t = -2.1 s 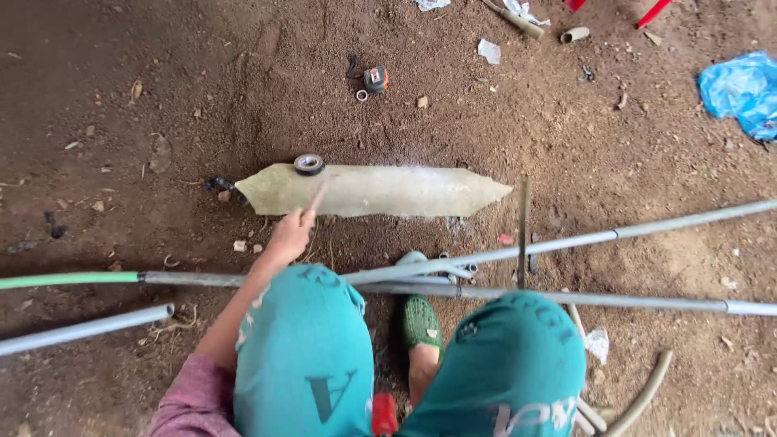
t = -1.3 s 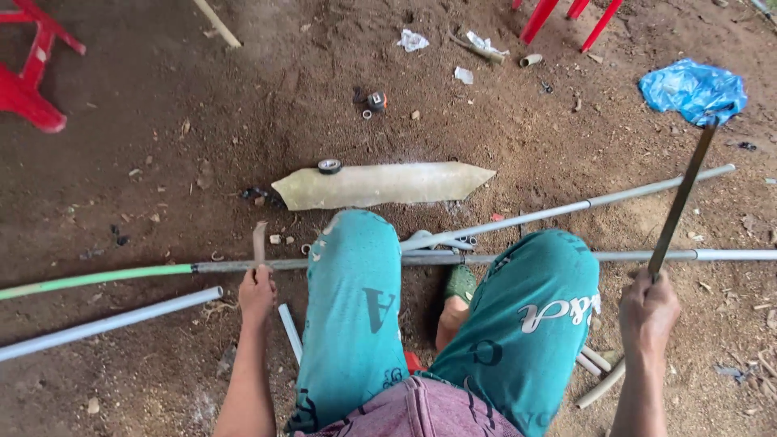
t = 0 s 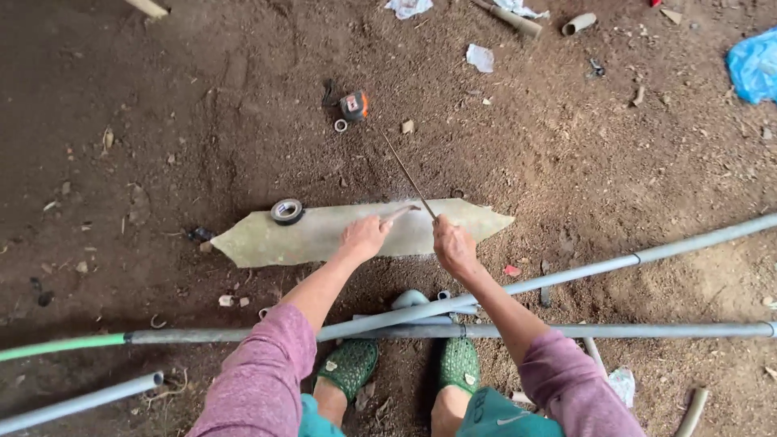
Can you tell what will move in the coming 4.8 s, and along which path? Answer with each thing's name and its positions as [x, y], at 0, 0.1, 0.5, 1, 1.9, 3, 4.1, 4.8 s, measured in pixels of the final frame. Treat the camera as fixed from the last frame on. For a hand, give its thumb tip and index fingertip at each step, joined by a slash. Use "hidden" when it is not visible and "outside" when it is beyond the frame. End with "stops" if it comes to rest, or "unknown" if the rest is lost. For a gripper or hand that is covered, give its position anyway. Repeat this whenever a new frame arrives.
hacksaw blade: [408, 176] [406, 177] [398, 170] [388, 182] [386, 193] [385, 180] [390, 190] [385, 186]
right hand: [438, 221]/[437, 229] [434, 222]/[434, 231] [427, 221]/[426, 228] [418, 224]/[419, 233] [416, 233]/[418, 240] [414, 225]/[414, 233] [421, 232]/[420, 240] [416, 227]/[416, 235]

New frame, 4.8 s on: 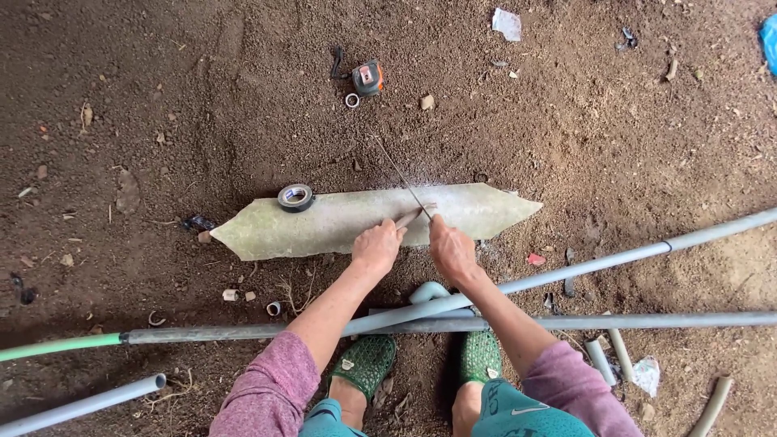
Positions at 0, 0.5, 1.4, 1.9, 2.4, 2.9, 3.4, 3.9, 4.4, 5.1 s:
right hand: [436, 226]/[435, 233] [435, 224]/[434, 233] [435, 227]/[433, 234] [434, 227]/[434, 234] [436, 228]/[434, 236] [441, 230]/[437, 235] [441, 231]/[438, 238] [442, 232]/[439, 238] [444, 232]/[440, 239] [447, 241]/[444, 247]

